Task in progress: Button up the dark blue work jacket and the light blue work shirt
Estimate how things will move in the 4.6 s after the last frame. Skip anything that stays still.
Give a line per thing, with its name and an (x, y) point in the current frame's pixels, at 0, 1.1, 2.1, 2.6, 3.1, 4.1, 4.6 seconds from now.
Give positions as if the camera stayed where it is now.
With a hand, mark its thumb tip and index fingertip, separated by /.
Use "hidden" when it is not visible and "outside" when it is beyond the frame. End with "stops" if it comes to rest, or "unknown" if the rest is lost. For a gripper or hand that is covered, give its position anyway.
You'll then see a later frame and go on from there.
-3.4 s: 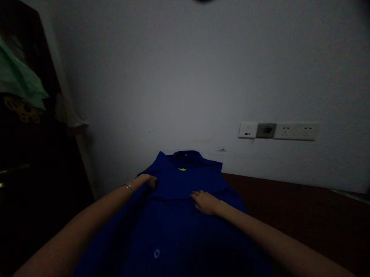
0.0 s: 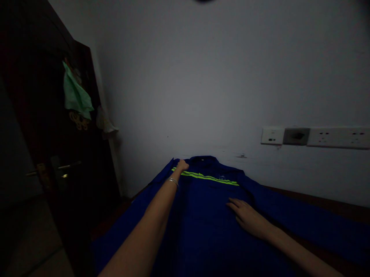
dark blue work jacket with reflective stripe: (201, 214) (201, 205) stops
left hand: (190, 166)/(187, 164) (193, 177)/(194, 178) (198, 177)/(199, 178) stops
right hand: (239, 216)/(226, 205) (203, 177)/(201, 177) stops

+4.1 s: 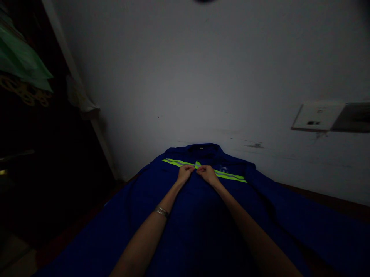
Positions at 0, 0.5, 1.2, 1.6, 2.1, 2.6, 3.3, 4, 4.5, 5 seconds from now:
left hand: (194, 168)/(195, 169) (195, 169)/(196, 169) (194, 173)/(194, 174) (194, 174)/(194, 175) (194, 175)/(194, 175) (194, 174)/(194, 174) (190, 169)/(193, 173) (190, 168)/(194, 172) (187, 169)/(191, 173) (191, 172)/(194, 171)

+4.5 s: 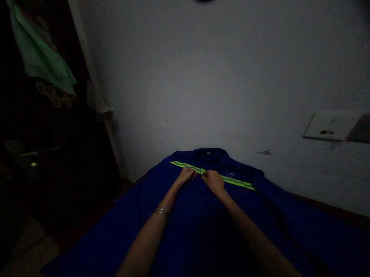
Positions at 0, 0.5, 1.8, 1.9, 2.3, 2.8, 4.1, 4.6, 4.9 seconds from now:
dark blue work jacket with reflective stripe: (201, 215) (202, 215) (198, 217) (198, 218) (197, 215) (196, 211) (194, 208) stops
left hand: (194, 171)/(198, 175) (198, 175)/(201, 174) (197, 188)/(196, 193) (197, 189)/(197, 193) (183, 180)/(184, 181) (170, 174)/(172, 170) (176, 169)/(177, 174) stops
right hand: (204, 176)/(204, 176) (206, 171)/(205, 172) (204, 178)/(201, 178) (205, 184)/(202, 185) (203, 184)/(200, 185) (187, 171)/(183, 171) (182, 171)/(181, 172) stops

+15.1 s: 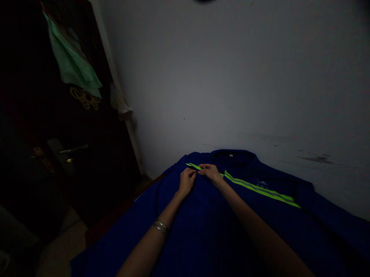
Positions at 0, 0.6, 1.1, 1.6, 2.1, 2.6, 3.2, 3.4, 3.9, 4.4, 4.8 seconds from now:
left hand: (196, 173)/(198, 172) (196, 174)/(199, 173) (195, 174)/(196, 173) (194, 173)/(195, 175) (194, 173)/(193, 173) stops

